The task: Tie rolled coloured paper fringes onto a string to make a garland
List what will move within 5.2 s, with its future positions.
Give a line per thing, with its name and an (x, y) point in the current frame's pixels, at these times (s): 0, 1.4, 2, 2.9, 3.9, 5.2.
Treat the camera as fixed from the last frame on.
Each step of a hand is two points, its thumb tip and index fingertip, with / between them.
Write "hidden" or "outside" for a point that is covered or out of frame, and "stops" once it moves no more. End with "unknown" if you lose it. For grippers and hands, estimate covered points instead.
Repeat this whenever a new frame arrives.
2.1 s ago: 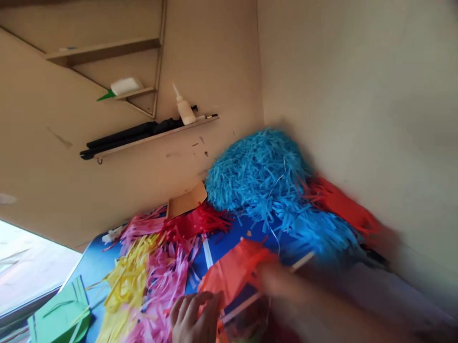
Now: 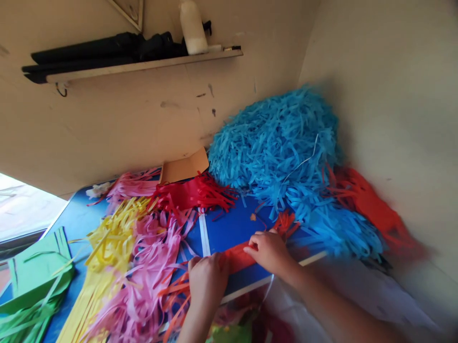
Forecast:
orange paper fringe: (238, 257) (236, 248) stops
left hand: (222, 256)/(222, 265) (222, 250)/(222, 259) (222, 251)/(220, 262) (227, 254)/(238, 251) (219, 261)/(226, 260) (231, 252)/(235, 254)
right hand: (245, 247)/(250, 250) (252, 239)/(255, 242) (253, 240)/(256, 244) (252, 244)/(249, 239) (249, 245)/(251, 245) (242, 246)/(245, 243)

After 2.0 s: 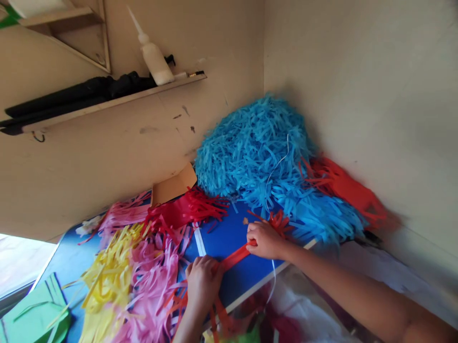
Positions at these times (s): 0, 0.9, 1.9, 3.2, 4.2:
left hand: (221, 262)/(220, 273) (225, 263)/(236, 258) (218, 273)/(225, 270) (229, 261)/(233, 262) (218, 267)/(219, 271)
right hand: (249, 245)/(252, 247) (247, 248)/(244, 244) (245, 250)/(248, 249) (239, 253)/(242, 249) (238, 247)/(242, 246)

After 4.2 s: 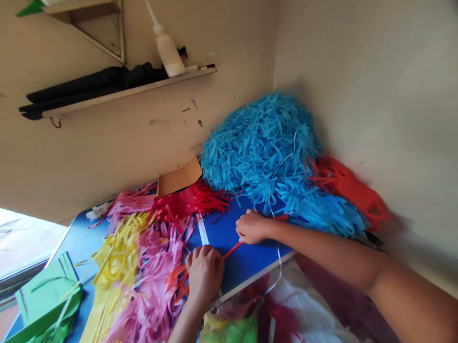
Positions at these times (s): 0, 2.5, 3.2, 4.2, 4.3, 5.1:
orange paper fringe: (232, 251) (233, 322) (248, 330) (255, 335) (256, 335) (263, 335)
right hand: (239, 238)/(243, 238) (222, 282)/(221, 279) (245, 309)/(244, 304) (257, 306)/(253, 308) (258, 306)/(254, 309) (260, 303)/(258, 305)

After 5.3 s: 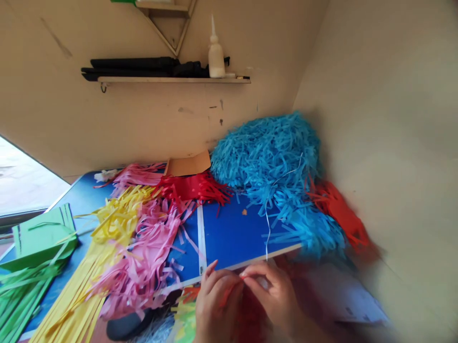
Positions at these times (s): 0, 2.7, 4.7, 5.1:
orange paper fringe: (243, 301) (241, 295) (266, 319) (266, 319)
white string: (268, 238) (271, 227) (298, 264) (271, 268)
blue paper tassel: hidden hidden (270, 184) (242, 290)
left hand: (237, 281)/(242, 285) (229, 270)/(227, 268) unknown
right hand: (247, 277)/(244, 278) (264, 233)/(262, 242) (260, 202)/(257, 200) (244, 279)/(241, 272)

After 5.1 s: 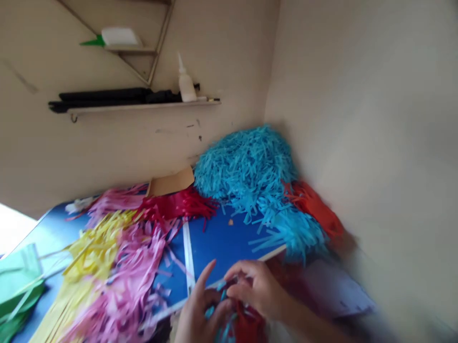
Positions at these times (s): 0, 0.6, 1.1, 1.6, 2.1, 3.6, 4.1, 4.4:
white string: (249, 280) (249, 287) (253, 285) (244, 286) (229, 298) hidden hidden hidden
blue paper tassel: (228, 310) (223, 324) (228, 320) (232, 310) (217, 324) (186, 334) (208, 328) (208, 328)
multicoloured tassel garland: hidden (173, 334) (173, 334) (173, 334) (173, 334) outside hidden hidden
left hand: (231, 306)/(213, 268) (224, 294)/(223, 302) (226, 293)/(226, 295) (231, 301)/(232, 302) (221, 292)/(222, 298) (236, 328)/(242, 320) unknown
right hand: (226, 297)/(226, 290) (227, 293)/(225, 298) (232, 285)/(229, 292) (235, 287)/(234, 293) (222, 307)/(230, 328) (268, 218)/(268, 217) (175, 222)/(176, 216) (178, 216)/(180, 212)

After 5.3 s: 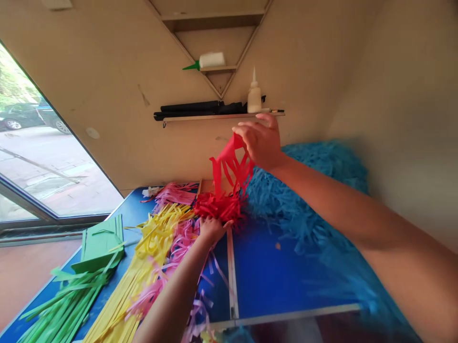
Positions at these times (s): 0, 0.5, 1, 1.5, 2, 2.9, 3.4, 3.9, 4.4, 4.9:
red paper fringe: (232, 157) (288, 161) (273, 269) (269, 277) (266, 283) (278, 287) (271, 289) (267, 284) (271, 287) (268, 285)
right hand: (242, 130)/(234, 128) (305, 173)/(295, 173) (283, 297)/(271, 294) (279, 307)/(265, 302) (279, 302)/(266, 298) (331, 301)/(308, 275) (292, 289)/(282, 293) (276, 280)/(282, 285) (284, 300)/(279, 300) (294, 300)/(282, 299)

